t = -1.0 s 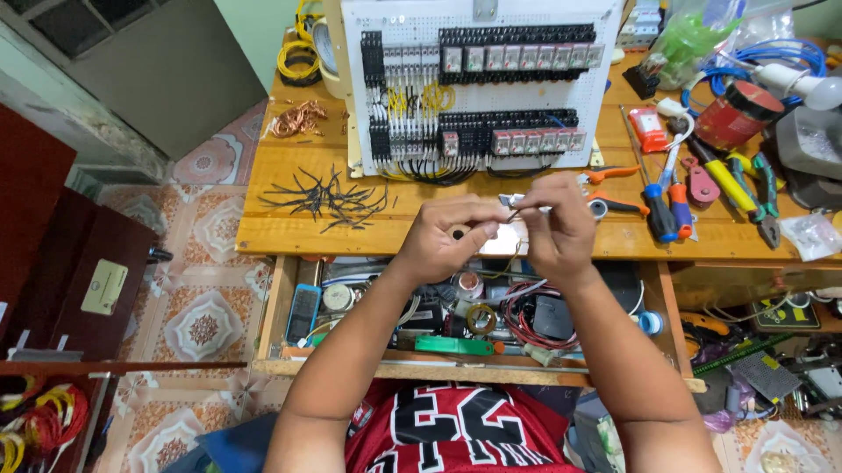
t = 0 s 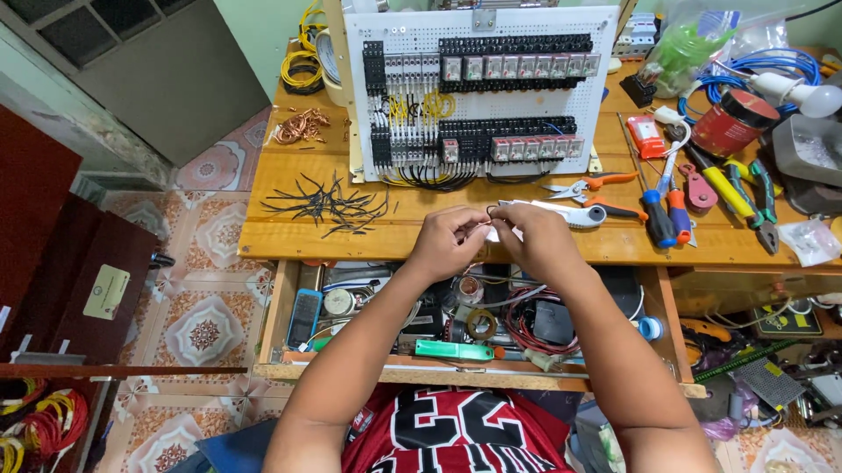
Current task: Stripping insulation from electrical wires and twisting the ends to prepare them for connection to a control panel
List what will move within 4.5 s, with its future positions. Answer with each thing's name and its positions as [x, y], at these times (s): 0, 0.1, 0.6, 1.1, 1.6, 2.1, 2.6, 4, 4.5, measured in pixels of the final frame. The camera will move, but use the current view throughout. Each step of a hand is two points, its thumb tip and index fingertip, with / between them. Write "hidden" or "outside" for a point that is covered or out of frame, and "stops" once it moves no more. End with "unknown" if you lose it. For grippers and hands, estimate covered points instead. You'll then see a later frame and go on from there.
black wire with exposed copper: [489, 221] [490, 224] [490, 233] [470, 210] [437, 224] [219, 328] [225, 347] [196, 339] [211, 323]
white and silver utility knife: [560, 213] [560, 213] [560, 213] [560, 213] [560, 213] [560, 213] [560, 213] [558, 214] [650, 198]
left hand: [486, 227]/[492, 219] [486, 228]/[492, 222] [484, 230]/[493, 231] [462, 212]/[469, 211] [416, 238]/[422, 239] [173, 377]/[189, 375] [169, 410]/[188, 398] [102, 406]/[115, 403] [106, 397]/[116, 390]
right hand: [498, 222]/[492, 214] [493, 228]/[491, 217] [499, 219]/[489, 218] [533, 191]/[523, 196] [434, 170]/[430, 176] [467, 191]/[463, 186] [473, 281]/[485, 226] [562, 236]/[552, 203] [646, 220]/[654, 196]

